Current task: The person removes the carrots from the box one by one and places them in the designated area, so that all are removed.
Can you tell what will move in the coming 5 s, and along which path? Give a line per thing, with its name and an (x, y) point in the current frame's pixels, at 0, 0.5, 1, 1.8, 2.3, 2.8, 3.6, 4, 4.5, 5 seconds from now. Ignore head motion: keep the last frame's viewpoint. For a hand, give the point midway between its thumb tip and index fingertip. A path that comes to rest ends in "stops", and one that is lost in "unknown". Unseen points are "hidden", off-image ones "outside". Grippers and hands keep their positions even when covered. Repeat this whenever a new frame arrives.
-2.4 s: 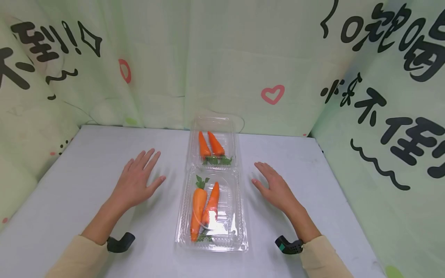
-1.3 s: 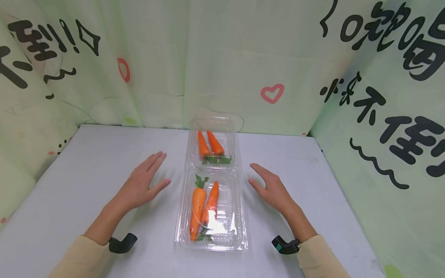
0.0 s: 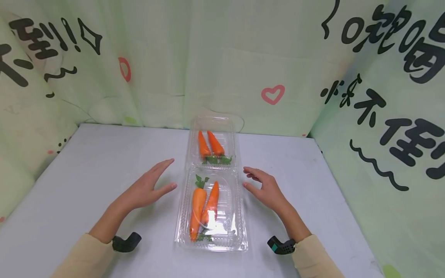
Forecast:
left hand: (182, 172) (185, 173) (188, 175) (192, 177) (194, 178) (195, 178) stops

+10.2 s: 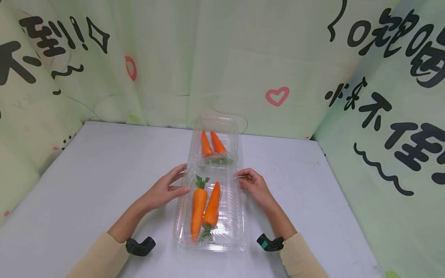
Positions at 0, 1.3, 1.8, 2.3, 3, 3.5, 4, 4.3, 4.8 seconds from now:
left hand: (196, 176) (190, 169) (186, 168) (180, 166) (168, 165) (164, 166) (154, 161) (150, 164) (147, 164)

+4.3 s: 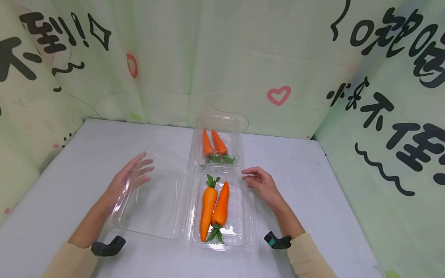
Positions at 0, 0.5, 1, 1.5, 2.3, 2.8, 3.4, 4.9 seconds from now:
left hand: (152, 162) (148, 163) (146, 162) (143, 165) (147, 174) (147, 177) (151, 172) (165, 167)

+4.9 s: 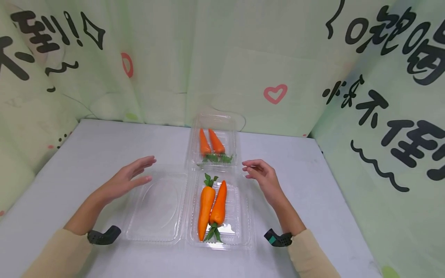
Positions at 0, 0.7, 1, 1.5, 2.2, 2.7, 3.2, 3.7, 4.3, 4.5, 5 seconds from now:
left hand: (162, 167) (168, 167) (170, 167) (174, 167) (180, 168) (183, 168) (187, 169) (192, 171) (198, 173) (199, 174) (201, 176)
right hand: (251, 165) (247, 165) (246, 166) (242, 166) (238, 167) (237, 167) (236, 168) (234, 168) (232, 169) stops

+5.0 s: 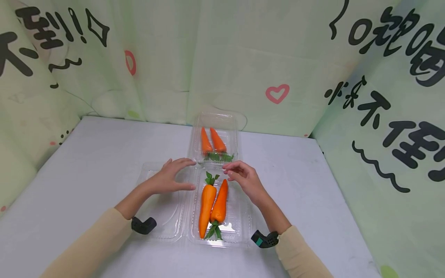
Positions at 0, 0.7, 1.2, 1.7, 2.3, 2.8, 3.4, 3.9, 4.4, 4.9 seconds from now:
shorter carrot with green leaves: (220, 204) (220, 204) (220, 204) (220, 204) (220, 204) (220, 204) (220, 204) (220, 204) (220, 204) (230, 210)
right hand: (232, 169) (229, 171) (228, 173) (228, 173) (227, 173) (226, 175) (217, 185) (214, 188) (215, 191) (212, 195)

